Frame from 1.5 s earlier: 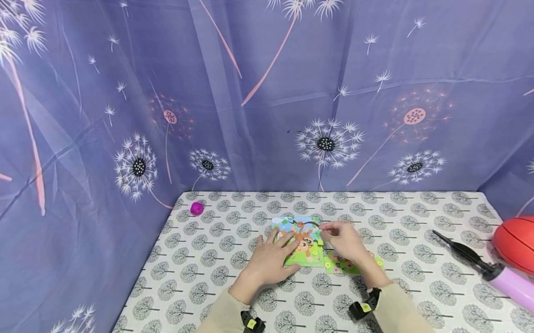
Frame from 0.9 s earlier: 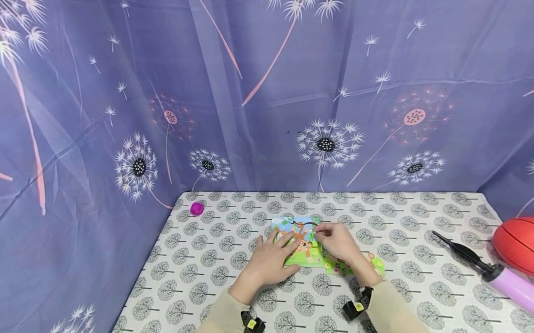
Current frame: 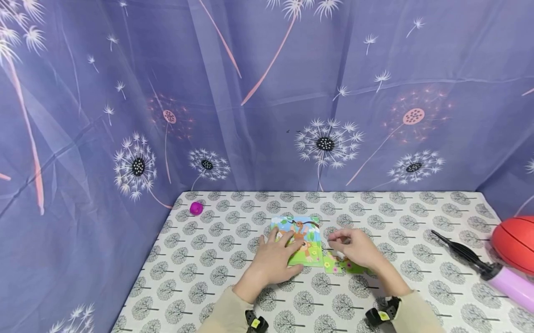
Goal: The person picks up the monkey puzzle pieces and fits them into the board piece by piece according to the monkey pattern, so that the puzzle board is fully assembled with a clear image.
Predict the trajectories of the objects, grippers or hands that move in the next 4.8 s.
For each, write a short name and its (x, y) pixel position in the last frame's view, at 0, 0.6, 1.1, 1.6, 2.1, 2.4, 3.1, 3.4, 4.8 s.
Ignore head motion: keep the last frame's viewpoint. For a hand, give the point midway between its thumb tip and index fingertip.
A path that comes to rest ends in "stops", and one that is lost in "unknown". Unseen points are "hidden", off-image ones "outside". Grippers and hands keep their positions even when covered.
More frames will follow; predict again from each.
green corner puzzle piece with flowers: (331, 265) (331, 264) (331, 265) (330, 266) (326, 265) (316, 257) (292, 252) (283, 249) (280, 251)
left hand: (307, 252) (305, 252) (293, 251) (283, 251) (283, 251) (283, 252) (283, 251) (283, 251) (284, 247)
right hand: (331, 243) (340, 266) (341, 269) (340, 267) (331, 260) (325, 257) (300, 247) (291, 247) (293, 245)

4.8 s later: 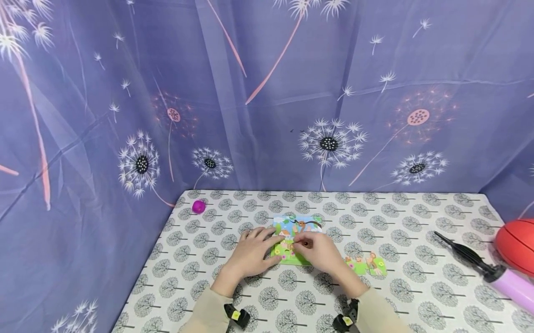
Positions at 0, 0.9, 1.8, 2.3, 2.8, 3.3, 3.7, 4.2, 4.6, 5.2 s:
green puzzle piece with monkey face and pink flower: (357, 265) (357, 265) (356, 265) (354, 266) (352, 265) (327, 253) (311, 251) (297, 250) stops
right hand: (296, 245) (351, 253) (358, 267) (360, 263) (358, 259) (336, 249) (319, 248) (305, 247) stops

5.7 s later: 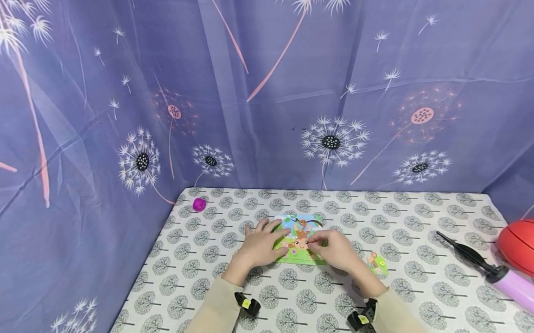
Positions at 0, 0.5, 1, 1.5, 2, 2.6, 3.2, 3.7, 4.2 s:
green corner puzzle piece with orange patch: (379, 265) (379, 265) (379, 265) (378, 262) (379, 262) (379, 265) (352, 253) (323, 251) (314, 250)
left hand: (292, 238) (296, 239) (301, 237) (304, 239) stops
right hand: (310, 246) (338, 244) (370, 257) (374, 265) (375, 266) (376, 259) (351, 243) (327, 242) (315, 243)

